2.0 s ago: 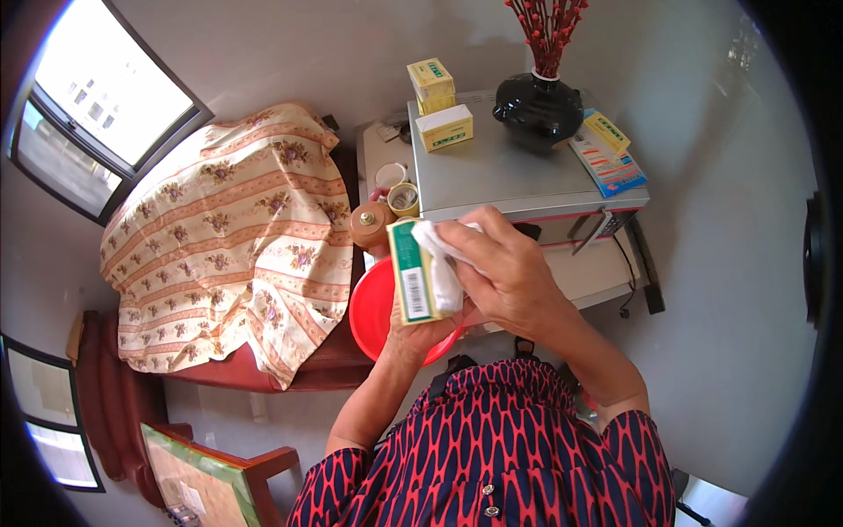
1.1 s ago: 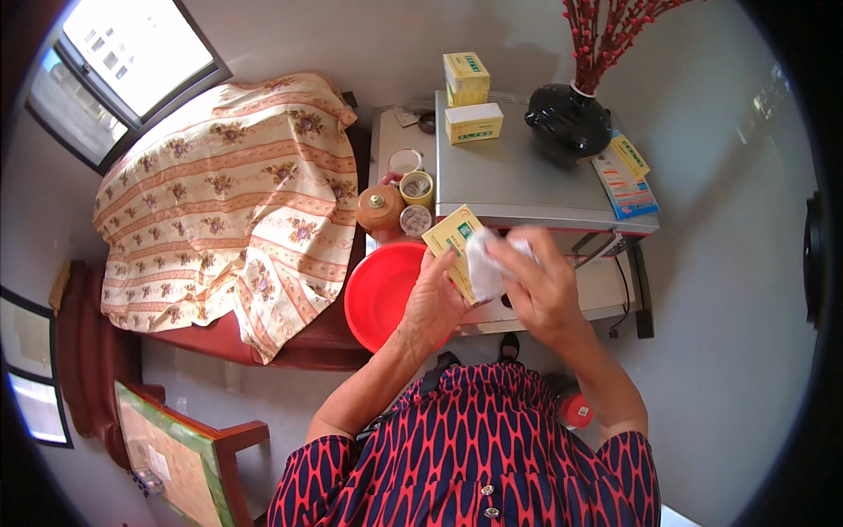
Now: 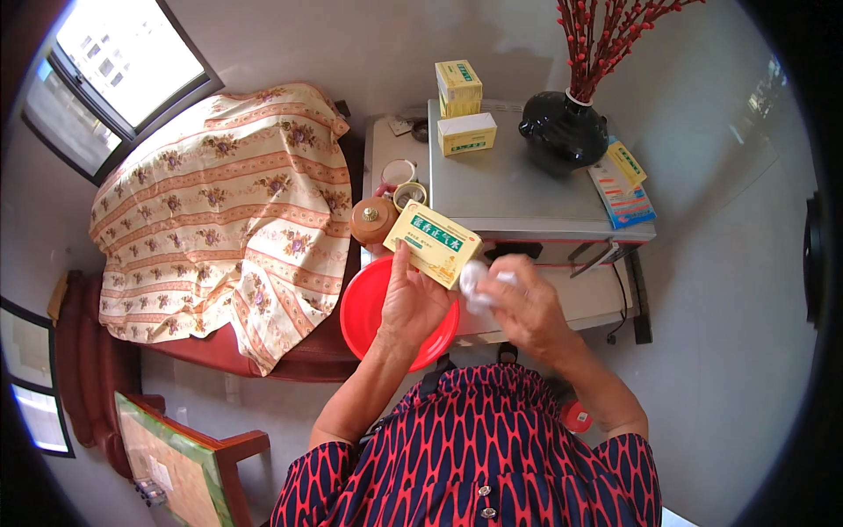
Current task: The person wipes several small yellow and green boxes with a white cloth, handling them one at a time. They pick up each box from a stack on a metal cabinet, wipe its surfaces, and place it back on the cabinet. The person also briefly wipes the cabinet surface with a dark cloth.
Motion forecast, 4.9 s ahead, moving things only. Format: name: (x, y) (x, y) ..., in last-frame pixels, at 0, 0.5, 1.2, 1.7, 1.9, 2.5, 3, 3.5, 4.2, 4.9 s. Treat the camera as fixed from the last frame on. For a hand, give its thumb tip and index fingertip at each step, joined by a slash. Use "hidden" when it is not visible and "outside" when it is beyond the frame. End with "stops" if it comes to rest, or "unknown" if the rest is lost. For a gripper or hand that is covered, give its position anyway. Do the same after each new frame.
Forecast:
yellow and green box: (432, 244) (449, 260) (473, 272) (472, 286) (472, 282) (480, 318) (485, 325) (481, 319) (456, 288) (466, 282)
white cloth: (478, 282) (490, 283) (468, 300) (489, 263) (473, 321) (511, 332) (515, 293) (526, 311) (508, 335) (517, 308)
left hand: (400, 243)/(434, 228) (417, 249)/(453, 236) (492, 318)/(458, 258) (477, 321)/(455, 275) (471, 325)/(452, 276) (458, 333)/(462, 299) (466, 332)/(473, 304) (467, 333)/(465, 296) (466, 321)/(462, 267) (471, 301)/(447, 264)
right hand: (488, 300)/(480, 281) (500, 309)/(483, 287) (485, 316)/(459, 297) (490, 302)/(465, 274) (492, 342)/(462, 329) (517, 340)/(483, 332) (532, 313)/(504, 300) (535, 329)/(511, 312) (524, 342)/(503, 328) (497, 309)/(500, 279)

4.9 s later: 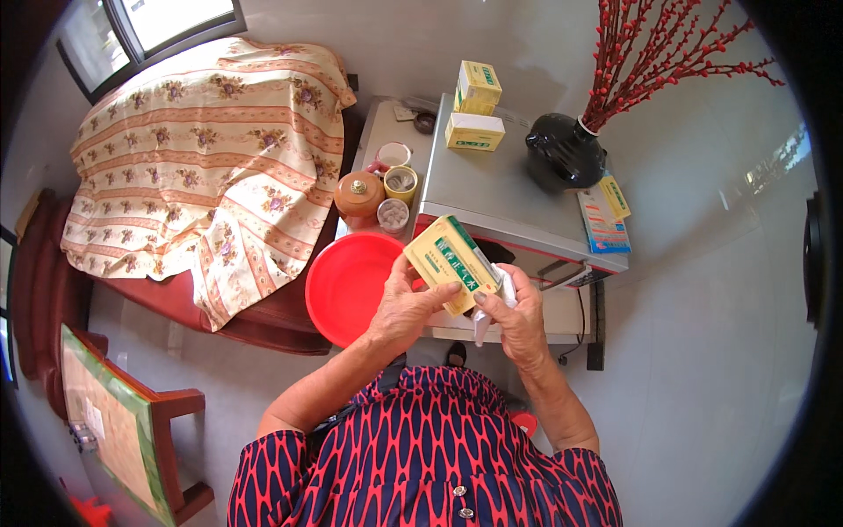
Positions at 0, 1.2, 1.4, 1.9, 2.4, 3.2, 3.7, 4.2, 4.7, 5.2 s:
yellow and green box: (453, 265) (478, 298) (483, 248) (477, 155) (476, 146) stops
yellow and green box: (613, 198) (613, 198) (613, 198) (613, 198) (613, 198) (613, 198) (610, 196) (627, 223) (558, 233) (473, 283)
white cloth: (495, 300) (525, 300) (537, 271) (595, 289) (598, 291) (636, 266) (614, 214) (633, 256) (572, 273) (468, 252)
left hand: (454, 284)/(434, 246) (443, 314)/(449, 269) (452, 265)/(447, 226) (457, 167)/(449, 147) (453, 157)/(439, 137) (438, 160)/(405, 136) (474, 210)/(473, 200) (535, 257)/(528, 249) (535, 228)/(525, 208) (446, 250)/(462, 234)
right hand: (478, 297)/(484, 270) (505, 324)/(518, 283) (537, 284)/(549, 256) (604, 290)/(607, 276) (608, 290)/(612, 277) (647, 259)/(646, 253) (600, 220)/(618, 213) (625, 245)/(634, 233) (555, 283)/(585, 244) (485, 274)/(484, 238)

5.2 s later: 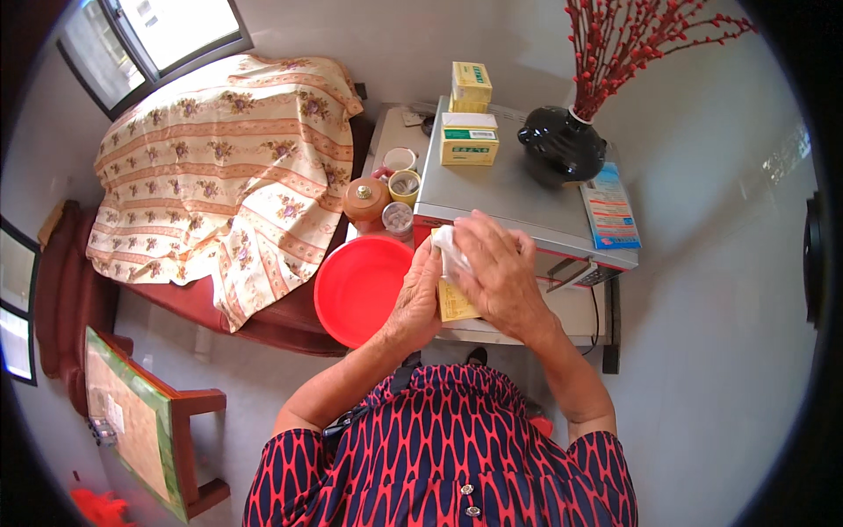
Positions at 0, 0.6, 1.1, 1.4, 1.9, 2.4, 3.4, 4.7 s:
yellow and green box: (456, 281) (458, 297) (458, 301) (449, 288) (450, 285) (441, 299) (439, 311) (425, 318)
white cloth: (448, 249) (463, 254) (454, 247) (455, 326) (474, 310) (467, 276) (512, 265) (432, 295)
left hand: (430, 248)/(451, 233) (420, 254)/(456, 244) (413, 252)/(457, 246) (419, 254)/(453, 259) (436, 257)/(455, 253) (414, 256)/(458, 266) (437, 314)/(451, 271) (452, 329)/(441, 271)
right hand: (466, 271)/(462, 235) (467, 282)/(456, 250) (462, 275)/(451, 245) (461, 341)/(446, 325) (483, 330)/(467, 307) (474, 294)/(469, 265) (517, 286)/(507, 257) (458, 307)/(442, 277)

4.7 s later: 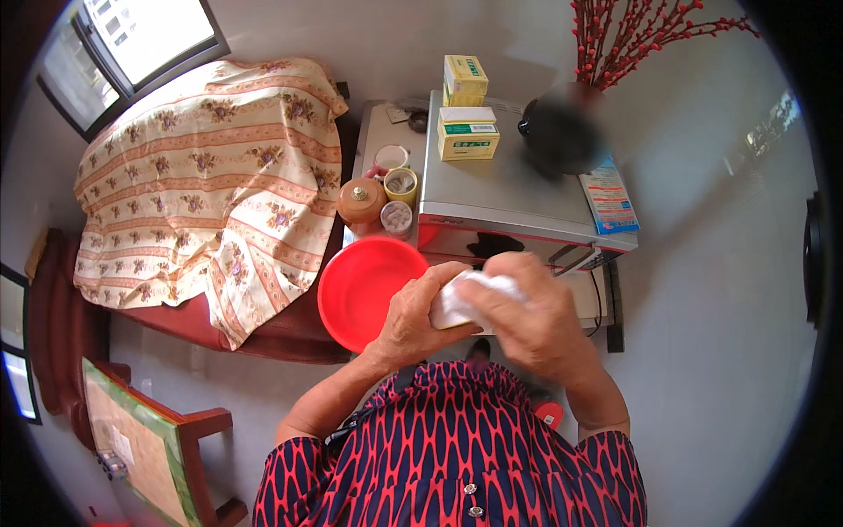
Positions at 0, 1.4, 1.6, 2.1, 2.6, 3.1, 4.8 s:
yellow and green box: (457, 321) (454, 235) (438, 235) (435, 283) (415, 270) (401, 253) (449, 254)
white cloth: (464, 298) (499, 258) (461, 266) (448, 235) (445, 220) (450, 271) (488, 267)
left hand: (478, 328)/(463, 270) (439, 242)/(410, 210) (429, 244)/(421, 217) (415, 256)/(424, 240) (380, 241)/(414, 234) (369, 229)/(405, 223) (447, 278)/(427, 228)
right hand: (490, 306)/(474, 279) (464, 276)/(480, 235) (458, 281)/(476, 244) (458, 265)/(450, 230) (456, 239)/(443, 211) (460, 297)/(453, 270) (498, 275)/(489, 258)

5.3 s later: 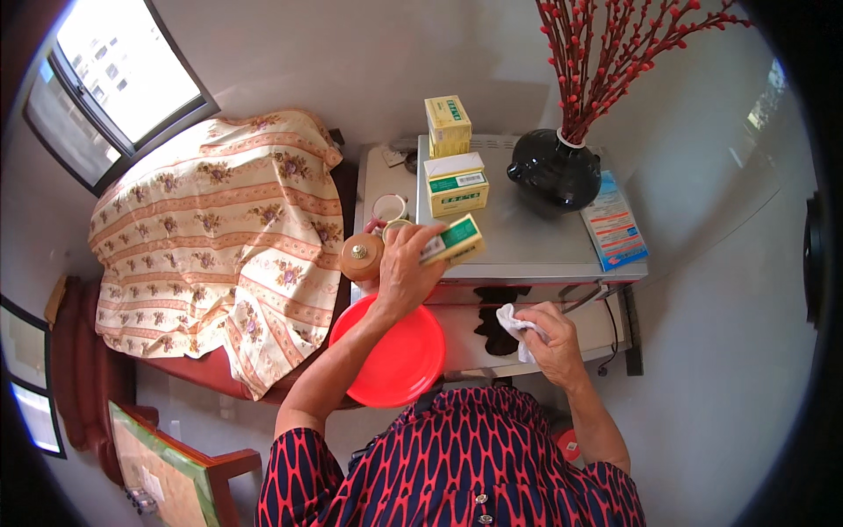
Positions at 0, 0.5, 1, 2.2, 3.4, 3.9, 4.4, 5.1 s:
yellow and green box: (450, 241) (471, 211) (464, 208) (462, 201) stops
white cloth: (519, 328) (553, 324) (552, 326) (595, 270) (572, 264) (513, 330) (561, 274) (625, 246)
left hand: (439, 262)/(439, 224) (458, 228)/(463, 202) (449, 224)/(457, 200) (463, 238)/(465, 198) (462, 337)/(461, 323) (509, 337)/(518, 334) (518, 329)/(517, 327) (596, 246)/(587, 248)
right hand: (530, 331)/(519, 315) (563, 332)/(555, 316) (561, 333)/(555, 316) (601, 285)/(602, 267) (582, 279)/(575, 258) (529, 344)/(515, 327) (569, 287)/(558, 276) (628, 251)/(630, 244)

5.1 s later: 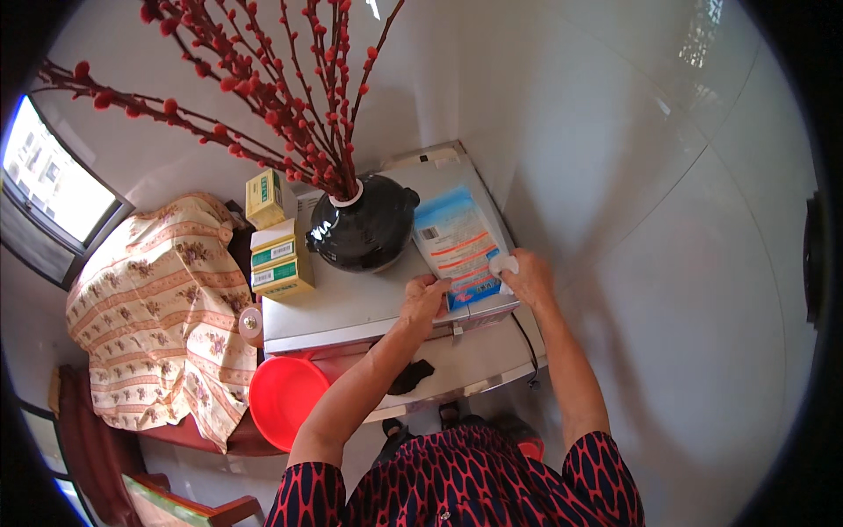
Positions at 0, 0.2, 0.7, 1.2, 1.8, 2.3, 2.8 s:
white cloth: (503, 265) (510, 280) (524, 330) (450, 313) (437, 417) (367, 483) (332, 488)
blue and white plastic packet: (457, 248) (467, 262) (460, 304) (428, 380) (355, 444) (344, 440) (360, 445)
left hand: (450, 281)/(448, 281) (455, 274)/(452, 272) (440, 310)/(446, 301) (413, 387)/(421, 366) (342, 438)/(355, 411) (310, 423)/(345, 408) (360, 449)/(360, 421)
right hand: (505, 271)/(512, 259) (509, 285)/(512, 273) (525, 337)/(524, 312) (466, 323)/(462, 314) (452, 424)/(440, 414) (378, 488)/(357, 484) (349, 495)/(318, 493)

